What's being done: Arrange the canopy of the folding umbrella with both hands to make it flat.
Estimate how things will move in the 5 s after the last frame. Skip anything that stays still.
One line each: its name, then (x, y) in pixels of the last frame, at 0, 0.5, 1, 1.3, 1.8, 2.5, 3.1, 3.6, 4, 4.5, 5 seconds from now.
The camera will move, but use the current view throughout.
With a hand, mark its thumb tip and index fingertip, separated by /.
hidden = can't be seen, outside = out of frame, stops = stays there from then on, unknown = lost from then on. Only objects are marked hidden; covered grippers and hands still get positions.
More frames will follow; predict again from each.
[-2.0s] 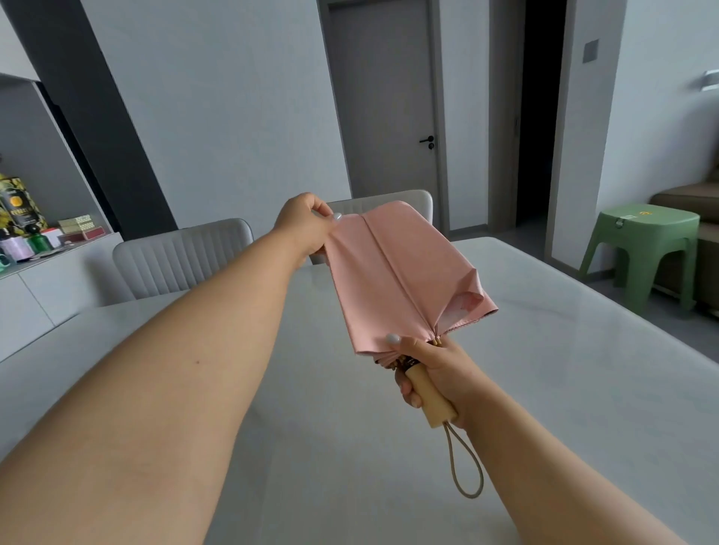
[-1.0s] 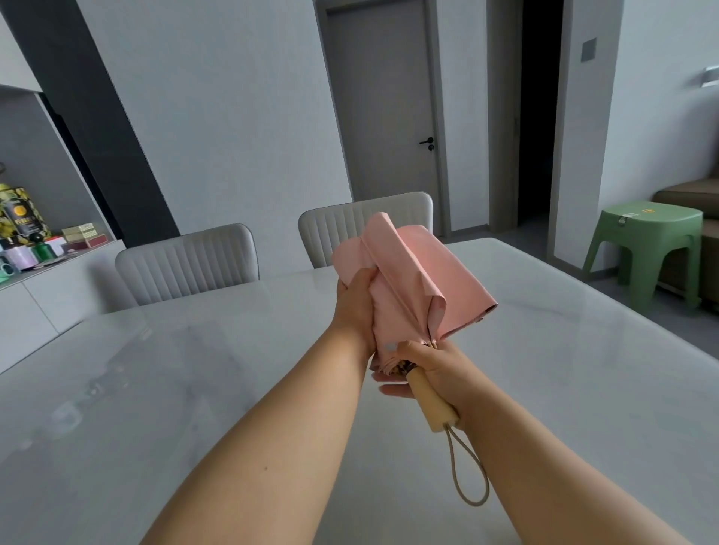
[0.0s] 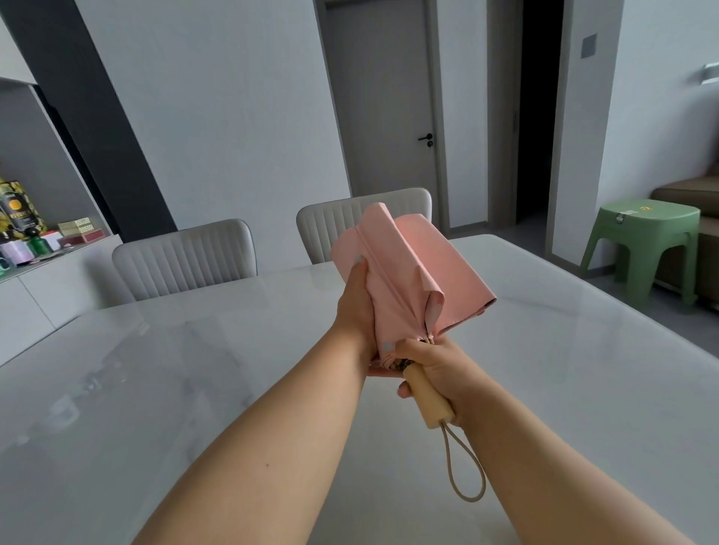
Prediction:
left hand: (363, 260)/(390, 276) (348, 265)/(382, 281) (347, 179)/(349, 216) (359, 186)/(355, 209) (352, 171)/(341, 203) (347, 173)/(340, 178) (417, 277)/(414, 312) (439, 274)/(421, 279) (430, 272)/(415, 288) (422, 313)/(440, 295) (440, 302)/(463, 268)
right hand: (385, 353)/(387, 334) (387, 360)/(384, 347) (387, 364)/(385, 347) (386, 368)/(382, 350) (386, 367)/(379, 349) (381, 369)/(379, 352) (392, 355)/(388, 348) (388, 356)/(387, 347) (395, 357)/(389, 342) (395, 361)/(390, 354) (403, 362)/(391, 354)

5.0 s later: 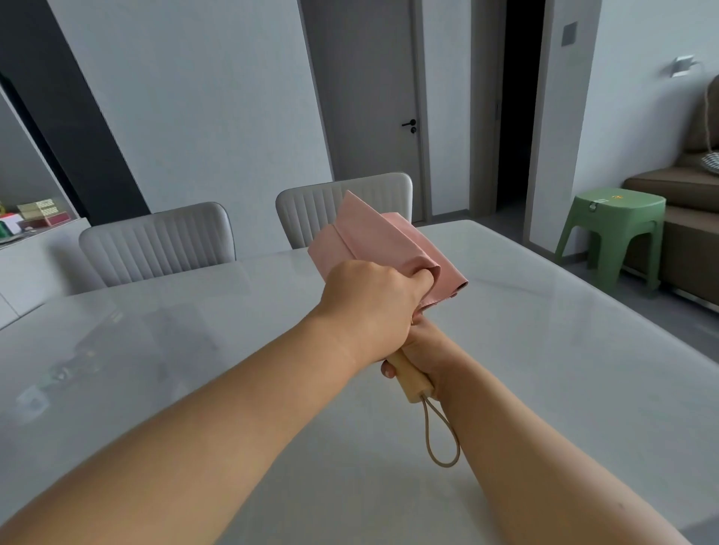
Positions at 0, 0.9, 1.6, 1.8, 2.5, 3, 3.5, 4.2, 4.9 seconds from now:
pink folding umbrella: (386, 263) (383, 267) (387, 286) (390, 286) (388, 278) (385, 275) (388, 275) (393, 272) (398, 265)
left hand: (414, 280)/(437, 247) (415, 279)/(414, 269) (406, 263)/(431, 264) (384, 266)/(396, 264) (373, 288)/(379, 283) (376, 277)/(369, 277) (391, 281)/(392, 298) (350, 279)/(365, 259) (341, 276)/(336, 241)
right hand: (378, 340)/(366, 333) (363, 335)/(364, 323) (365, 340)/(366, 325) (367, 340)/(366, 321) (370, 338)/(369, 322) (367, 341)/(366, 324) (367, 342)/(367, 327) (371, 330)/(370, 314) (376, 311)/(373, 306)

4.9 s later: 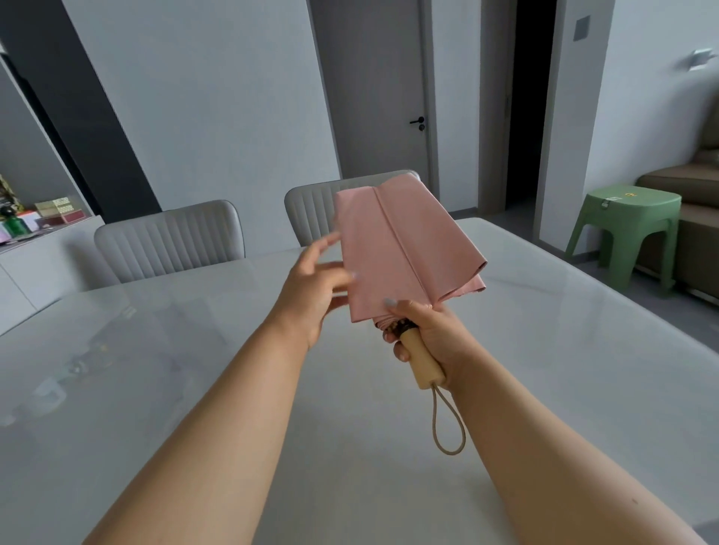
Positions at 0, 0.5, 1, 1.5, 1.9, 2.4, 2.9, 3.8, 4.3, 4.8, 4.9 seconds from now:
pink folding umbrella: (407, 262) (402, 251) (406, 256) (392, 261) (391, 261) (391, 269) (379, 274) (371, 275) (382, 273) (386, 269) (387, 268)
left hand: (351, 272)/(345, 238) (306, 194)/(308, 220) (358, 196)/(369, 194) (361, 224)/(361, 232) (353, 229)/(372, 241) (329, 214)/(331, 225) (334, 153)/(334, 191) (318, 172)/(317, 165) (314, 217)/(342, 198) (319, 225)/(317, 201) (321, 222)/(315, 197)
right hand: (385, 307)/(382, 302) (381, 307)/(379, 309) (384, 305)/(384, 300) (376, 317)/(367, 321) (377, 321)/(360, 320) (374, 329)/(377, 324) (370, 338)/(374, 334) (369, 346)/(368, 337) (370, 341)/(371, 332) (383, 308)/(368, 319) (403, 286)/(372, 319)

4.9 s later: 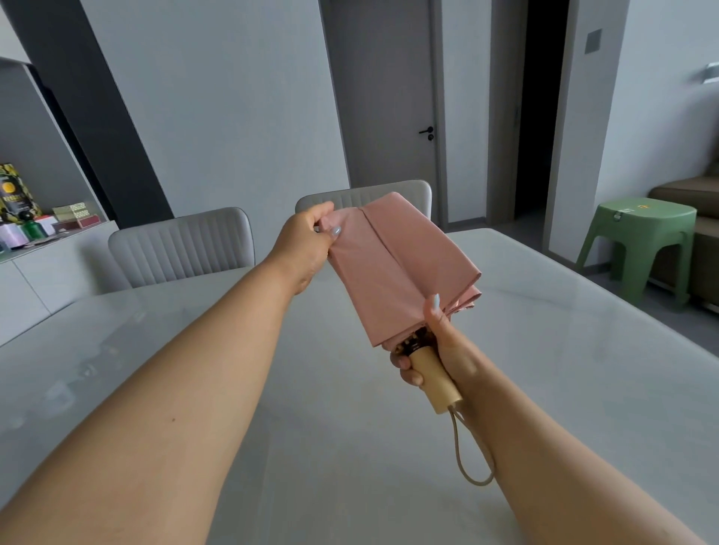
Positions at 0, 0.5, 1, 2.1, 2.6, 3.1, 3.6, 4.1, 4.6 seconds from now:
pink folding umbrella: (402, 280) (406, 281) (407, 283) (406, 278) (400, 279) (390, 287) stops
left hand: (336, 233)/(330, 207) (333, 239)/(321, 220) (381, 237)/(353, 224) (356, 241)/(382, 254) (339, 159)/(337, 190) (357, 175)/(348, 211) (340, 199)/(334, 199) (339, 189)/(335, 193) (334, 204)/(334, 198)
right hand: (423, 300)/(387, 332) (392, 327)/(391, 331) (385, 333)/(388, 341) (394, 336)/(389, 333) (393, 344)/(388, 335) (387, 353)/(378, 340) (383, 356)/(379, 337) (384, 358)/(381, 338) (384, 361)/(381, 345)

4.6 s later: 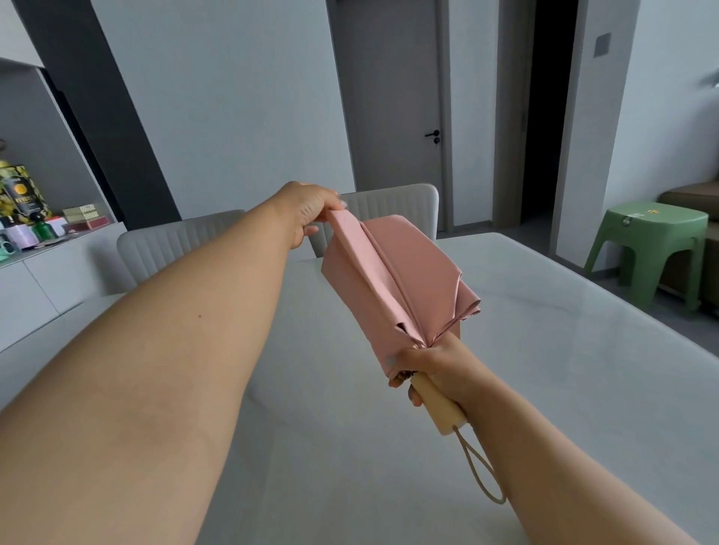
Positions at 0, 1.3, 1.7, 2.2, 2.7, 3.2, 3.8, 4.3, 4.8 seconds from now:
pink folding umbrella: (400, 298) (419, 286) (433, 281) (422, 288) (419, 295) (410, 302) stops
left hand: (343, 208)/(343, 202) (387, 249)/(351, 226) (398, 249)/(378, 216) (392, 264)/(367, 242) (358, 218)/(353, 220) (378, 174)/(365, 216) (373, 187)/(363, 213) (361, 168)/(367, 211) (380, 198)/(367, 210)
right hand: (393, 368)/(390, 352) (399, 324)/(399, 330) (409, 342)/(404, 330) (396, 360)/(394, 340) (404, 366)/(405, 341) (407, 369)/(408, 340) (405, 375)/(409, 358) stops

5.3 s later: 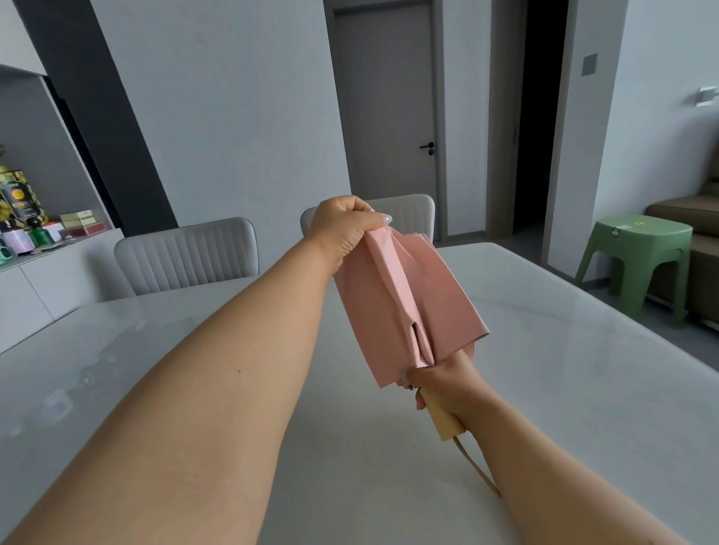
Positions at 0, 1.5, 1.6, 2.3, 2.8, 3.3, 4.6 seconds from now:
pink folding umbrella: (409, 311) (424, 305) (424, 306) (430, 304) (421, 304) (427, 303) (428, 304)
left hand: (391, 223)/(371, 223) (408, 342)/(408, 335) (406, 344)/(404, 334) (412, 338)/(403, 336) (409, 340)/(406, 329) (400, 344)/(396, 347) (373, 233)/(371, 269)
right hand: (406, 381)/(407, 361) (406, 367)/(409, 345) (407, 366)/(409, 344) (410, 361)/(412, 345) (405, 364)/(407, 343) (411, 362)/(410, 343) (404, 348)/(408, 331)

